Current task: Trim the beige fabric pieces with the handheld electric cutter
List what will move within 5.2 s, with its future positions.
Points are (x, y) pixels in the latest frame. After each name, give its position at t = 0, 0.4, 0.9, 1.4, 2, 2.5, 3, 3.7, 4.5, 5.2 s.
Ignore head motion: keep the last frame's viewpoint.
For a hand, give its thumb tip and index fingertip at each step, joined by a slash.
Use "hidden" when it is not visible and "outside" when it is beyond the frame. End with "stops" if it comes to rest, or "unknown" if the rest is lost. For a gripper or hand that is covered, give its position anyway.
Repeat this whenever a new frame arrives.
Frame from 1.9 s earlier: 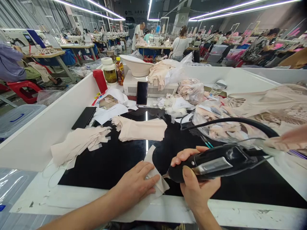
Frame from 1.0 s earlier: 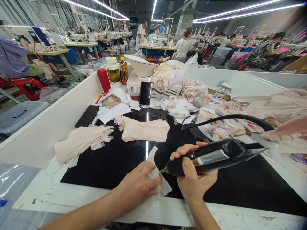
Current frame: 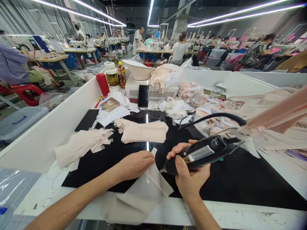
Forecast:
black handheld electric cutter: (201, 154) (207, 154) (211, 154) (205, 151) (196, 145) (185, 139) (182, 137) (213, 137) (226, 145) (226, 145)
beige fabric piece: (139, 197) (140, 195) (141, 195) (139, 195) (140, 195) (141, 194) (142, 194) (142, 194) (147, 178) (141, 134)
left hand: (152, 163)/(156, 164) (148, 167)/(154, 165) (149, 182)/(156, 170) (149, 185)/(157, 172) (151, 185)/(157, 172) (152, 187)/(157, 172) (152, 186)/(157, 173) (147, 160)/(155, 156) (145, 168)/(149, 166) (122, 122)/(126, 123)
right hand: (175, 153)/(189, 144) (172, 153)/(189, 145) (170, 154)/(186, 146) (172, 150)/(189, 142) (170, 146)/(185, 139) (166, 142)/(181, 137) (166, 139)/(181, 132) (181, 139)/(199, 129) (146, 160)/(140, 163) (151, 130)/(152, 127)

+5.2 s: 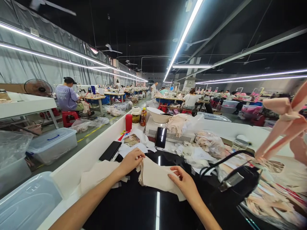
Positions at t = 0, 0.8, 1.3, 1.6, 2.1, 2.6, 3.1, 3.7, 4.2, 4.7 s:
beige fabric piece: hidden hidden (99, 178) (107, 177) (121, 185) (140, 208) (141, 206) (147, 224) outside outside
left hand: (141, 158)/(144, 160) (153, 174)/(157, 166) (132, 168)/(136, 163) (109, 166)/(110, 168) (121, 181)/(122, 186) (136, 196)/(137, 201) (137, 196)/(138, 202) (147, 204)/(142, 214) (150, 201)/(146, 211) (162, 205)/(164, 208)
right hand: (169, 174)/(170, 172) (173, 176)/(171, 172) (170, 185)/(168, 178) (163, 194)/(160, 189) (143, 200)/(143, 194) (142, 207)/(141, 205) (150, 202)/(142, 212) (153, 218)/(148, 204) outside outside

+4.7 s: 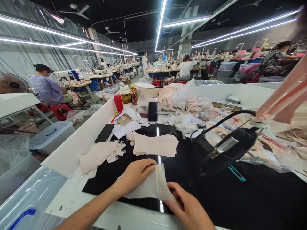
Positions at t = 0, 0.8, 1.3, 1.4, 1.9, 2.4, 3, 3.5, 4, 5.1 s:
black handheld electric cutter: (229, 150) (208, 145) (176, 140) (171, 138) (167, 135) (169, 135) (168, 134) (164, 133) (166, 135) (234, 153)
beige fabric piece: (150, 185) (145, 188) (145, 190) (144, 190) (142, 190) (142, 191) (141, 191) (141, 191) (141, 191) (140, 181)
left hand: (155, 167)/(157, 169) (180, 198)/(180, 188) (183, 202)/(178, 185) (183, 201)/(178, 185) (183, 199)/(177, 185) (181, 201)/(177, 186) (180, 201)/(177, 186) (180, 200)/(177, 185) (180, 202)/(177, 186) (183, 207)/(184, 199)
right hand: (165, 201)/(163, 193) (202, 167)/(211, 152) (187, 148)/(201, 137) (185, 147)/(197, 138) (183, 149)/(193, 140) (183, 148)/(192, 141) (182, 150)/(191, 142) (180, 150)/(188, 142) (178, 149)/(186, 143) (200, 167)/(212, 156)

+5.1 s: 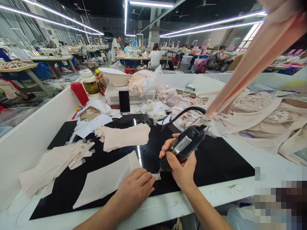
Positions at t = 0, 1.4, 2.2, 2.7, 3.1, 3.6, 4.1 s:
black handheld electric cutter: (184, 147) (193, 152) (189, 151) (188, 152) (188, 151) (192, 155) (195, 155)
left hand: (156, 187)/(156, 180) (155, 188)/(156, 180) (158, 191)/(159, 178) (155, 193)/(159, 178) (155, 193)/(158, 179) (155, 192)/(158, 179) (149, 181)/(154, 181)
right hand: (166, 151)/(174, 138) (173, 154)/(181, 142) (170, 153)/(179, 143) (169, 155)/(178, 144) (169, 155)/(178, 144) (172, 159)/(180, 147) (174, 157)/(182, 146)

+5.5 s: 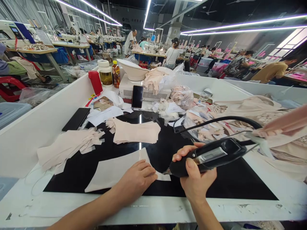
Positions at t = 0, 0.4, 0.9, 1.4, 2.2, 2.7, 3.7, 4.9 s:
black handheld electric cutter: (209, 157) (203, 156) (212, 159) (213, 163) (217, 166) (213, 150) (189, 142) (185, 141)
beige fabric piece: (122, 171) (122, 171) (122, 171) (121, 171) (121, 171) (136, 167) (134, 179) (133, 181)
left hand: (155, 178)/(159, 179) (156, 178)/(159, 178) (155, 178)/(158, 179) (155, 179)/(159, 179) (154, 178)/(159, 179) (140, 166)/(147, 167) (148, 178)/(157, 159) (146, 180)/(151, 163)
right hand: (186, 155)/(194, 146) (180, 154)/(189, 147) (188, 156)/(197, 149) (188, 161)/(196, 152) (190, 162)/(198, 154) (192, 149)/(202, 143) (172, 144)/(181, 137) (169, 141)/(177, 135)

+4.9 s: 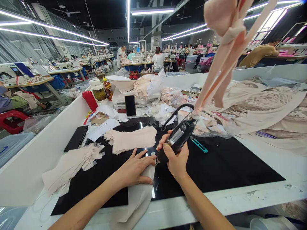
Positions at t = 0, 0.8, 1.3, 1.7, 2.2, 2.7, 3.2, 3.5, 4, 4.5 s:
black handheld electric cutter: (177, 139) (175, 145) (178, 149) (177, 151) (184, 147) (180, 147) (187, 149) (171, 135) (163, 131) (163, 132)
beige fabric piece: (140, 190) (140, 192) (140, 193) (141, 193) (133, 195) stops
left hand: (152, 186)/(154, 168) (152, 187)/(159, 162) (152, 187)/(159, 161) (152, 187)/(157, 162) (142, 186)/(148, 187) (141, 169)/(146, 166) (144, 168)/(147, 166) stops
right hand: (162, 142)/(169, 136) (160, 149)/(167, 141) (160, 155)/(167, 145) (160, 158)/(167, 146) (166, 154)/(173, 142) (164, 153)/(170, 142) (169, 156)/(174, 145) (155, 139)/(163, 132) (148, 136)/(156, 129) (147, 138)/(155, 130)

